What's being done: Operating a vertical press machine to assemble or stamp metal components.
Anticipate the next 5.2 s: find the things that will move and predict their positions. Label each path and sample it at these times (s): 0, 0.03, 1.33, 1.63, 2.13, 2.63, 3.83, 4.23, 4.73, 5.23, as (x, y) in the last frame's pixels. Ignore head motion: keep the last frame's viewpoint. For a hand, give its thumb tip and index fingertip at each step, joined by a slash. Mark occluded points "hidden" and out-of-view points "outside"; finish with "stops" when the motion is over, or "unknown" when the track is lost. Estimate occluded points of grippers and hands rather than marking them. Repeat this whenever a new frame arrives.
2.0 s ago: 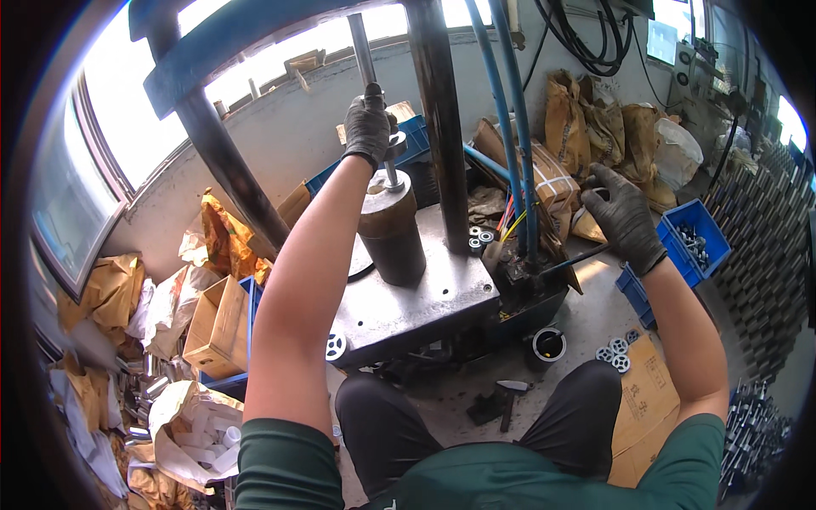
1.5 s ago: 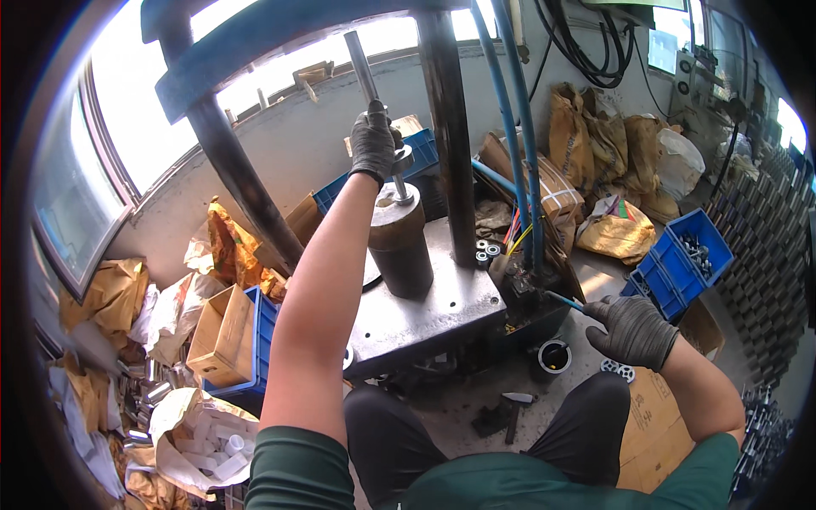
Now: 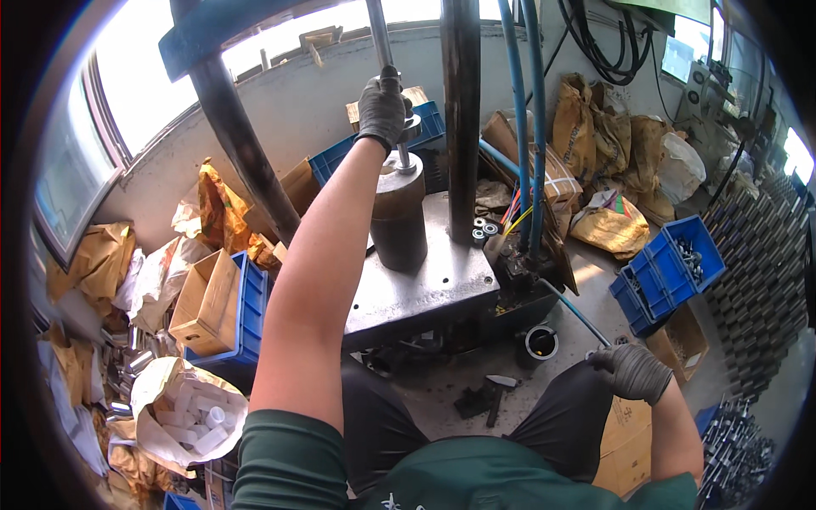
press control lever with ball knob: (578, 315) (578, 315) (584, 258) (579, 237) (581, 256) (596, 306) (586, 301) stops
steel shaft assembly with wheel and bearings: (391, 89) (391, 90) (391, 93) (387, 92) (408, 290) (419, 309) (645, 439) outside hidden hidden
left hand: (388, 64)/(401, 87) (389, 64)/(402, 87) (388, 66)/(399, 88) (382, 70)/(391, 91) (378, 264)/(395, 263) (411, 291)/(424, 298) (461, 349)/(462, 349) (452, 368)/(452, 365) (435, 338)/(438, 330) (311, 493)/(309, 494)
right hand: (603, 369)/(595, 355) (603, 369)/(594, 355) (609, 194)/(608, 184) (587, 160)/(588, 148) (607, 186)/(607, 180) (653, 307)/(645, 294) (640, 459)/(641, 453) outside (626, 460)/(625, 459) (577, 323)/(570, 317)

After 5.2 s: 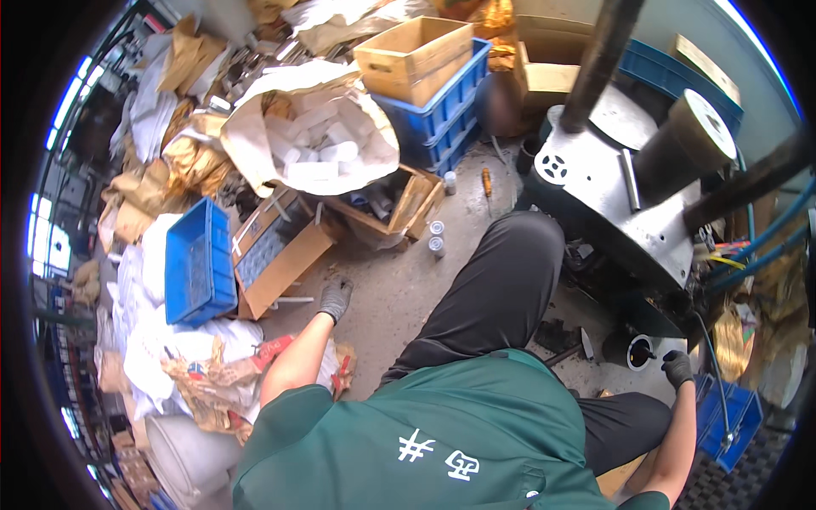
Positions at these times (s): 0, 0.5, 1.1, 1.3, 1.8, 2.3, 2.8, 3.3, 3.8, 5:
stepped steel shaft: hidden hidden hidden hidden hidden hidden (317, 334) (522, 180) (611, 129) (582, 116)
translucent plastic tube: (436, 247) (436, 247) (436, 247) (436, 247) (436, 247) (436, 247) (436, 247) hidden hidden (615, 252)
left hand: (352, 284)/(348, 283) (306, 376)/(298, 375) (318, 362)/(304, 346) (313, 359)/(303, 349) (309, 360)/(299, 357) (303, 364)/(297, 363) (314, 321)/(315, 322) (501, 142)/(548, 183) (445, 215)/(436, 214) (637, 211)/(629, 214)
right hand: (662, 369)/(662, 359) (663, 374)/(661, 371) (668, 386)/(669, 385) (665, 388)/(666, 388) (665, 392)/(664, 392) (655, 383)/(655, 380) (647, 357)/(647, 350) (552, 210)/(560, 167) (580, 140)/(586, 145) (592, 256)/(603, 234)

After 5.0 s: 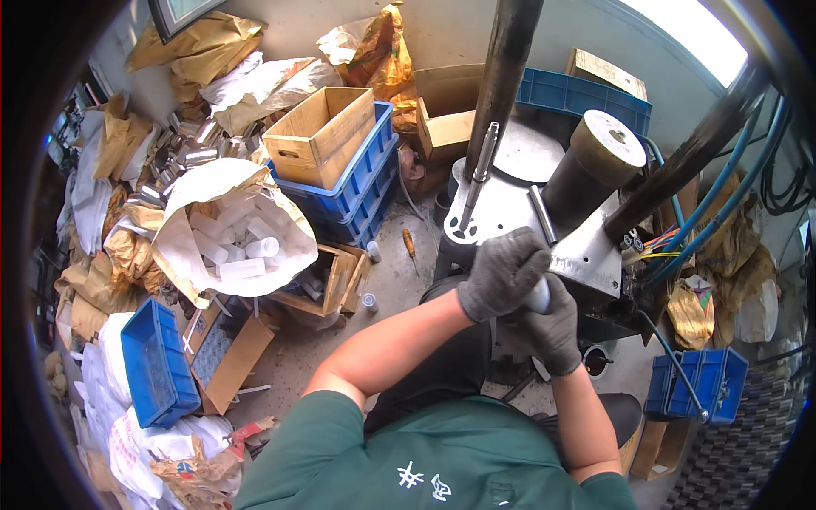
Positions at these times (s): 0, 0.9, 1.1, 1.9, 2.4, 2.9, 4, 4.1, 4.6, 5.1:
stepped steel shaft: (479, 178) (479, 178) (479, 178) (479, 178) (479, 178) (479, 178) (477, 175) (475, 177) (479, 178) (522, 268)
translucent plastic tube: (537, 293) (612, 249) (624, 241) (581, 302) (547, 292) (216, 222) hidden hidden hidden hidden
stack of small bearings: (537, 293) (606, 253) (608, 251) stops
small steel ball bearing: hidden hidden hidden (626, 237) (626, 237) hidden (478, 169) (475, 174) hidden hidden
left hand: (546, 257)/(539, 261) (558, 261)/(569, 278) (556, 258)/(570, 275) (572, 276)/(572, 281) (531, 273)/(537, 269) (219, 242)/(231, 234) (471, 235)/(460, 215) (470, 234)/(459, 216) (475, 230)/(465, 222) (498, 246)/(502, 231)
right hand: (512, 307)/(520, 281) (606, 244)/(621, 223) (619, 233)/(635, 213) (593, 291)/(596, 292) (626, 259)/(635, 245) (622, 242)/(625, 231) (483, 120)/(480, 143) (467, 148)/(471, 164) (470, 162)/(470, 170) (529, 272)/(527, 257)

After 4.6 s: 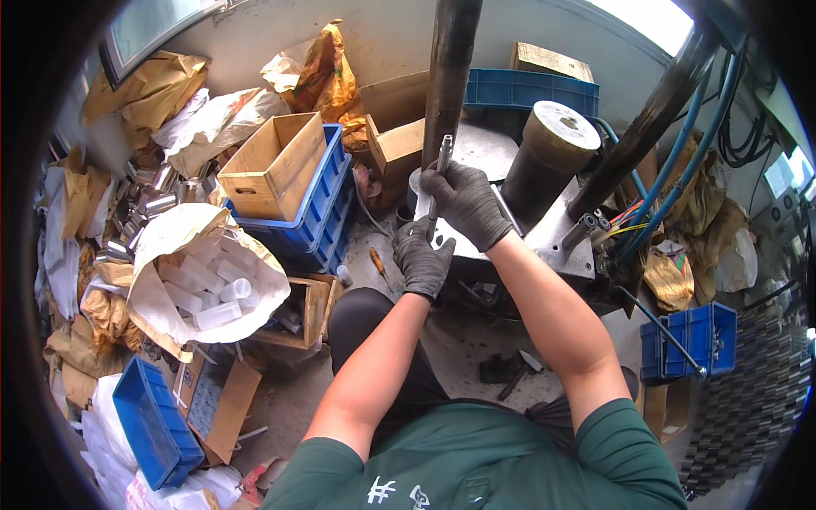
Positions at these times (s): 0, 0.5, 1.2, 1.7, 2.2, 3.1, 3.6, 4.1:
press control lever with ball knob: (663, 328) (663, 328) (663, 328) (663, 328) (659, 318) (668, 323) (663, 320) (648, 335)
stepped steel shaft: (437, 189) (495, 270) (551, 301) (525, 251) (527, 229) (570, 30) (581, 34) (588, 38)
round metal wheel with holes: (432, 238) (439, 252) (559, 357) (558, 333) (530, 317) (551, 113) (560, 119) (568, 122)
small steel ball bearing: hidden hidden hidden (521, 253) (508, 227) (551, 26) (561, 28) (573, 34)
left hand: (441, 238)/(430, 232) (467, 251)/(468, 235) (573, 345)/(572, 351) (555, 302)/(561, 311) (533, 288)/(531, 295) (554, 88)/(550, 89) (564, 93)/(558, 96) (579, 81)/(560, 67)
right hand: (427, 173)/(427, 181) (502, 272)/(497, 257) (538, 289)/(542, 277) (605, 308)/(605, 295) (675, 364)/(672, 345) (660, 360)/(659, 347) (660, 371)/(654, 360) (636, 395)/(635, 387)

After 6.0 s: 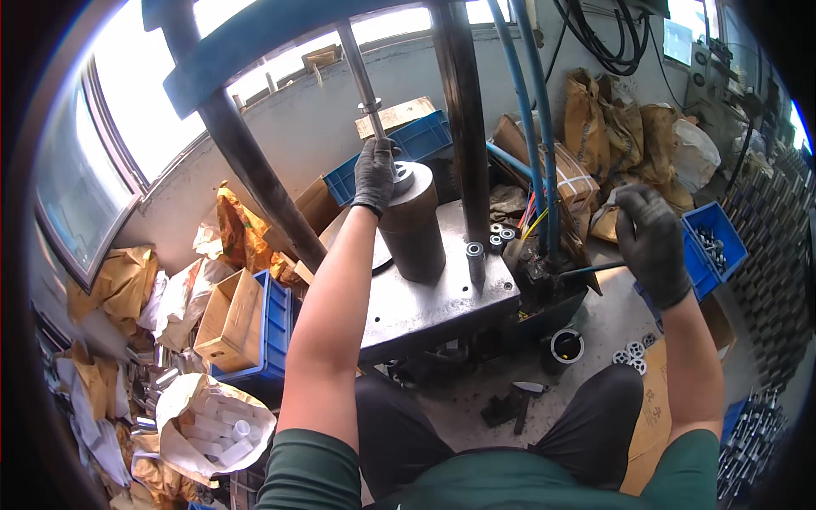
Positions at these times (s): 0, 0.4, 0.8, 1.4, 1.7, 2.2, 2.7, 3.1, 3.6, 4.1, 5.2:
press control lever with ball knob: (594, 268) (596, 297) (603, 316) (602, 319) (602, 320) (603, 320) (601, 309) (602, 310) (600, 307) (603, 309) (590, 240)
stepped steel shaft: (370, 105) (374, 107) (377, 118) (374, 116) (375, 118) (378, 126) (379, 130) (380, 133) (382, 136) (382, 136) (374, 121)
small steel ball bearing: (370, 106) (376, 99) (377, 99) (377, 107) (378, 111) (381, 120) (383, 125) (385, 130) (385, 131) (385, 132) (378, 136)
left hand: (385, 137)/(390, 141) (387, 133)/(397, 144) (389, 132)/(398, 145) (383, 139)/(399, 144) (381, 141)/(397, 144) (382, 148)/(394, 140) (382, 138)/(394, 141) (379, 129)/(394, 143) (371, 129)/(395, 144) (369, 129)/(395, 143) (357, 134)/(372, 134)
right hand: (627, 231)/(626, 225) (633, 327)/(625, 311) (622, 375)/(622, 367) (622, 384)/(624, 381) (621, 382)/(623, 379) (617, 387)/(616, 377) (627, 368)/(622, 350) (625, 366)/(621, 353) (629, 357)/(621, 344) (631, 362)/(621, 355) (592, 147)/(598, 151)

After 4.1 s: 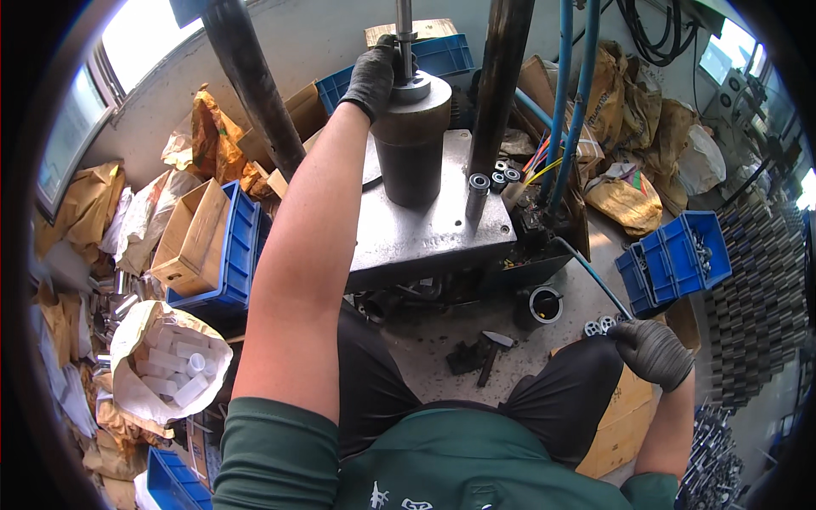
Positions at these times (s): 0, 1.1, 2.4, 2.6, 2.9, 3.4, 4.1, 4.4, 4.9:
press control lever with ball knob: (597, 278) (602, 204) (624, 275) stops
stepped steel shaft: (405, 37) (399, 20) (414, 12) (414, 12) (414, 12) (397, 15) (406, 26) (385, 11) (311, 14)
round metal wheel with holes: (411, 87) (398, 87) (417, 84) (417, 84) (417, 84) (403, 89) (413, 93) (405, 71) (384, 54)
small steel ball bearing: (405, 37) (394, 41) (417, 34) (417, 34) (417, 34) (402, 40) (406, 38) (390, 29) (319, 16)
small steel ball bearing: hidden hidden (522, 279) (503, 304) (516, 282) (506, 281) (488, 288) (480, 289) (439, 94)
left hand: (387, 32)/(412, 53) (371, 35)/(386, 39) (507, 269)/(506, 255) (503, 291)/(502, 271) (417, 122)/(409, 102) (387, 34)/(400, 54) (410, 36)/(419, 55) (391, 21)/(404, 41) (319, 19)/(349, 25)
right hand: (623, 340)/(614, 330) (632, 114)/(635, 120) (548, 322)/(557, 294) (504, 320)/(509, 295) (508, 303)/(512, 284) (499, 298)/(504, 281) (484, 303)/(486, 289) (477, 302)/(478, 288) (436, 110)/(437, 101)

